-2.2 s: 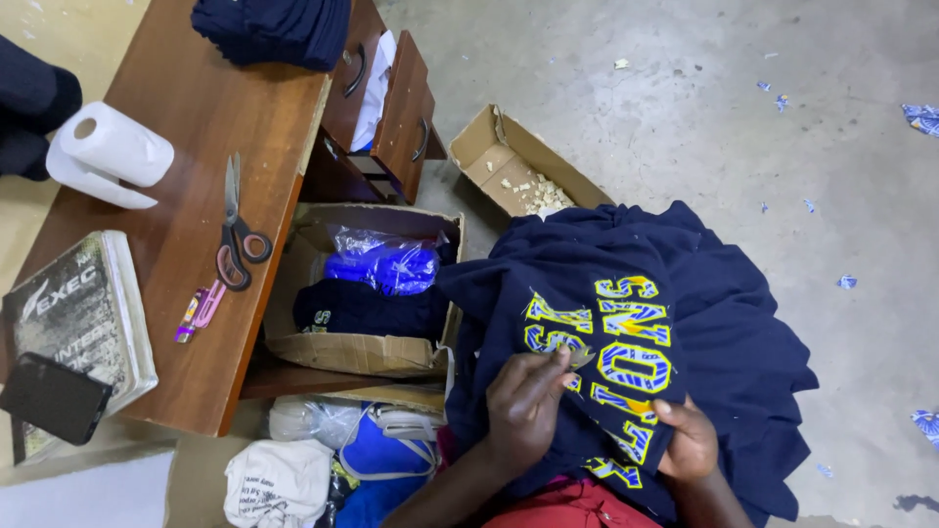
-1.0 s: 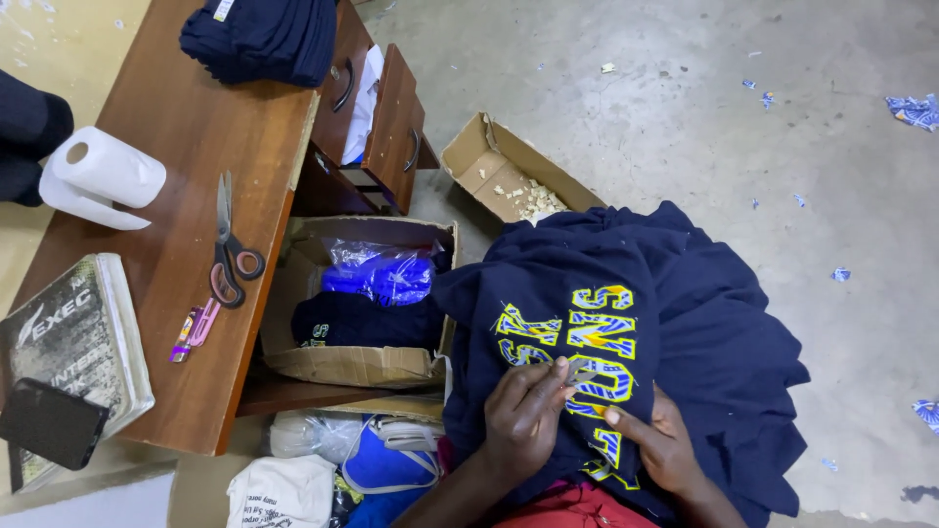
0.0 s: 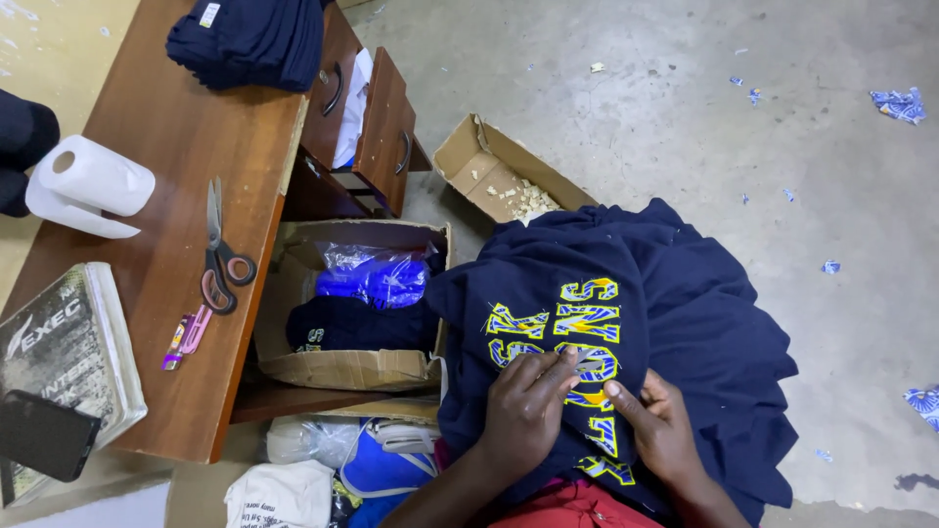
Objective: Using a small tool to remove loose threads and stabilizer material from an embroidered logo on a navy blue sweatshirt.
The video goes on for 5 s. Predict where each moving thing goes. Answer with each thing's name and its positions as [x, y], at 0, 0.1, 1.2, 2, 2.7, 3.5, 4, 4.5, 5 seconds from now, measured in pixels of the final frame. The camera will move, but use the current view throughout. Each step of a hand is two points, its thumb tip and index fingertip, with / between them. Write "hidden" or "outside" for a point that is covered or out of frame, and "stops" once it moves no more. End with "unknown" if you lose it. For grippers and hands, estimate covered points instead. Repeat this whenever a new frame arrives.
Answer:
left hand: [573, 375]/[576, 349] [571, 373]/[573, 347] [567, 379]/[584, 364] [565, 381]/[577, 367] [559, 378]/[577, 368] [564, 379]/[577, 365] [580, 386]/[595, 366] [565, 389]/[572, 369] [573, 388]/[581, 372]
right hand: [609, 388]/[597, 367] [605, 389]/[591, 368] [618, 407]/[599, 382] [621, 410]/[604, 393] stops

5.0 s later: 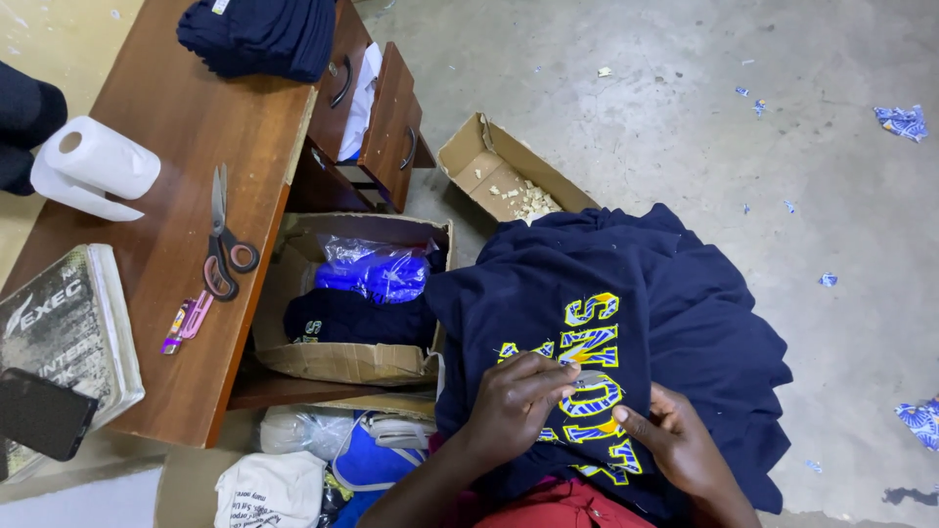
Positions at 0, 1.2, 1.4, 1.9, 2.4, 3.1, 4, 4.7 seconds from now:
small metal thread snips: [581, 380] [604, 395] [585, 376] [580, 362] [607, 404] [621, 404] [606, 398] [594, 399]
navy sweatshirt with embroidered ISK LIONS logo: [559, 364] [551, 353] [546, 345] [545, 339] [561, 327] stops
left hand: [571, 385]/[580, 369] [602, 415]/[602, 385] [585, 395]/[580, 368] [581, 378]/[580, 349] [600, 415]/[605, 393] [613, 418]/[617, 394] [594, 402]/[604, 388] [587, 409]/[591, 388]
right hand: [612, 414]/[596, 391] [635, 369]/[639, 368] [626, 367]/[623, 368] [622, 385]/[611, 356] [647, 360]/[656, 367] [642, 355]/[645, 374] [647, 369]/[656, 389] [655, 356]/[662, 381]

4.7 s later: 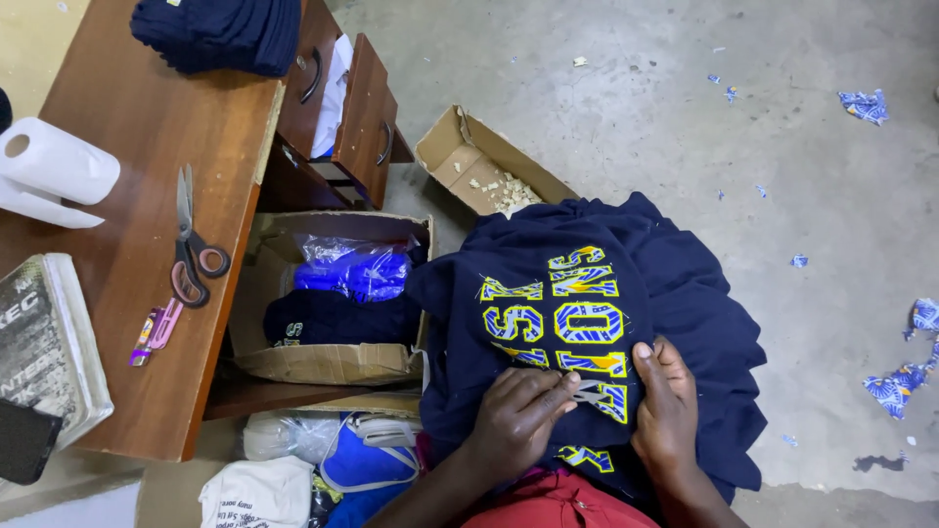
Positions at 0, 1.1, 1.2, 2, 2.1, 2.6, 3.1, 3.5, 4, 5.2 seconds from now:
small metal thread snips: [580, 390] [582, 386] [585, 388] [596, 391] [597, 388] [584, 379] [587, 384] [592, 385] [592, 385] [571, 350]
navy sweatshirt with embroidered ISK LIONS logo: [549, 321] [562, 314] [560, 316] [563, 317] [564, 315] [566, 305] [558, 304] [556, 307] [559, 308] [558, 296]
left hand: [574, 401]/[577, 379] [576, 394]/[576, 370] [577, 399]/[579, 375] [581, 397]/[593, 382] [584, 395]/[592, 379] [576, 389]/[577, 367] [579, 391]/[584, 370] [570, 391]/[588, 375] [580, 391]/[589, 372] [566, 362]/[565, 337]
right hand: [638, 344]/[646, 369] [655, 340]/[650, 361] [653, 339]/[635, 347] [659, 340]/[651, 356] [655, 338]/[646, 350] [644, 347]/[624, 336] [630, 344]/[609, 339] [628, 344]/[613, 355] [632, 345]/[611, 347] [623, 387]/[645, 337]

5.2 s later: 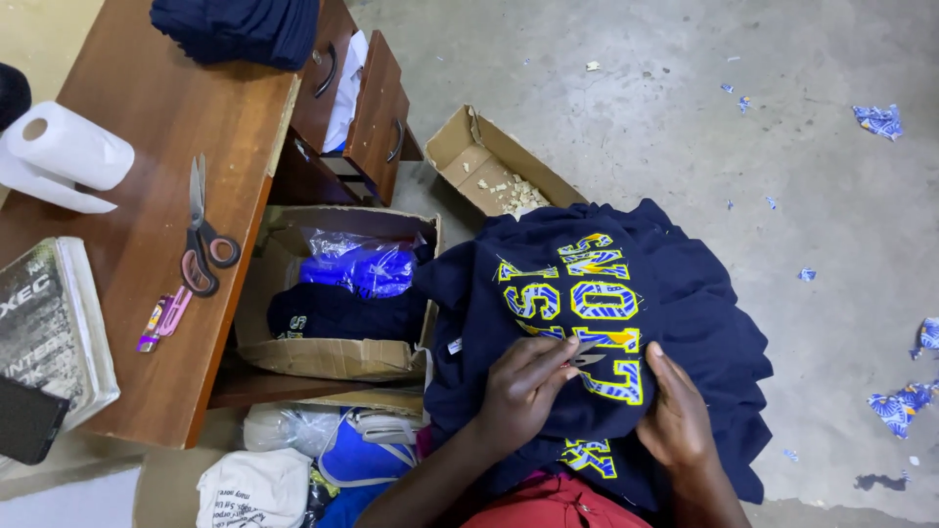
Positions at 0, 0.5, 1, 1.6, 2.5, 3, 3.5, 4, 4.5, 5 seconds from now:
small metal thread snips: [580, 355] [570, 364] [563, 387] [568, 390] [545, 375] [539, 376] [538, 376] [543, 389] stops
navy sweatshirt with embroidered ISK LIONS logo: [566, 301] [581, 298] [580, 302] [579, 306] [583, 317] [591, 321] [590, 331] stops
left hand: [574, 366]/[574, 341] [562, 380]/[563, 354] [556, 398]/[557, 376] [559, 397]/[564, 382] [537, 387]/[535, 363] [530, 383]/[530, 363] [511, 393]/[530, 371] [536, 401]/[534, 379] [536, 400]/[532, 378] [540, 397]/[542, 383]
right hand: [628, 394]/[653, 345] [610, 364]/[599, 351] [611, 366]/[598, 347] [610, 373]/[595, 353] [628, 403]/[597, 354] [645, 399]/[605, 367] [641, 420]/[603, 373] [644, 417]/[606, 373] [643, 417]/[606, 369] [633, 420]/[595, 370]

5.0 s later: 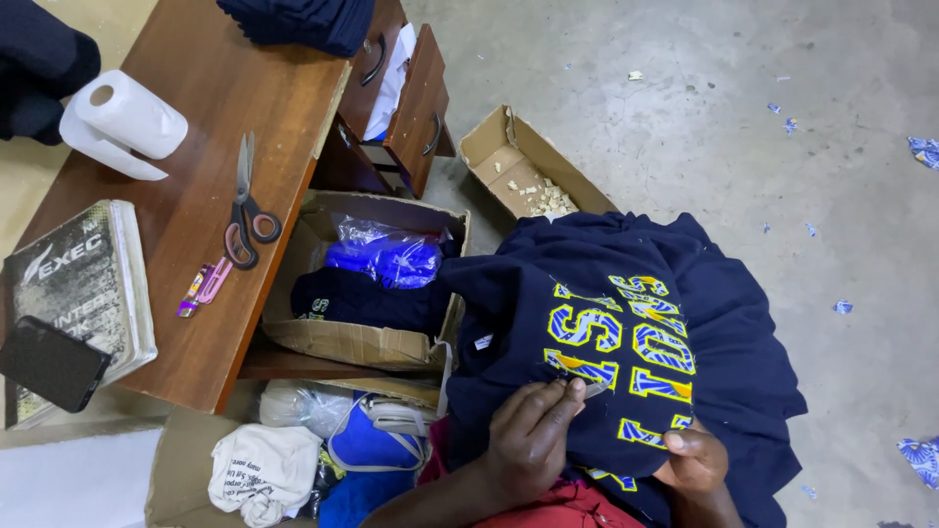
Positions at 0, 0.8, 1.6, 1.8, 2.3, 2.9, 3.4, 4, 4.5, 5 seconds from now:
right hand: [667, 433]/[629, 379] [670, 432]/[634, 382] [658, 438]/[636, 375] [657, 430]/[643, 381] [653, 433]/[637, 387] [650, 433]/[639, 378] [649, 442]/[643, 376] [656, 444]/[638, 374] [662, 446]/[645, 380] [665, 453]/[637, 395]

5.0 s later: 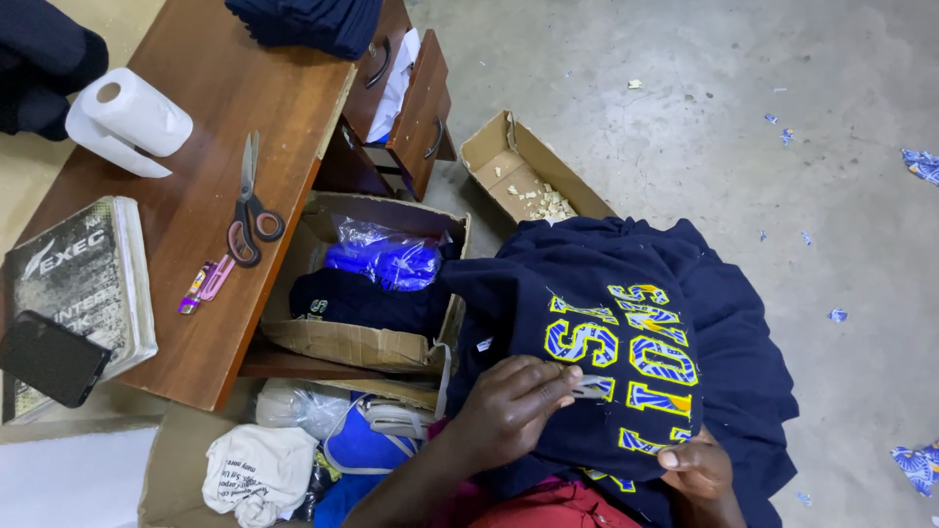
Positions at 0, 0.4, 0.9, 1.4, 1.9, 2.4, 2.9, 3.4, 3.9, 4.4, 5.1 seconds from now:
small metal thread snips: [584, 386] [590, 381] [600, 383] [602, 382] [502, 328] [530, 361] [497, 381] [530, 423] [535, 422] [608, 373] [638, 396]
navy sweatshirt with embroidered ISK LIONS logo: [624, 352] [629, 354] [630, 355] [630, 353] [636, 317] [651, 325] [622, 325] [664, 366] [637, 351] [628, 356] [621, 348]
left hand: [571, 394]/[582, 375] [577, 391]/[589, 369] [588, 393]/[599, 373] [578, 389]/[599, 375] [533, 335]/[514, 347] [556, 359]/[539, 384] [535, 378]/[511, 397] [573, 422]/[547, 445] [569, 415]/[543, 439] [651, 401]/[645, 333] [683, 427]/[681, 352]
right hand: [664, 454]/[636, 397] [658, 459]/[634, 401] [661, 458]/[640, 403] [662, 458]/[638, 393] [679, 378]/[664, 350] [652, 402]/[560, 393] [644, 401]/[633, 362] [670, 436]/[668, 389] [684, 426]/[681, 389] [652, 415]/[656, 383] [671, 441]/[667, 416]

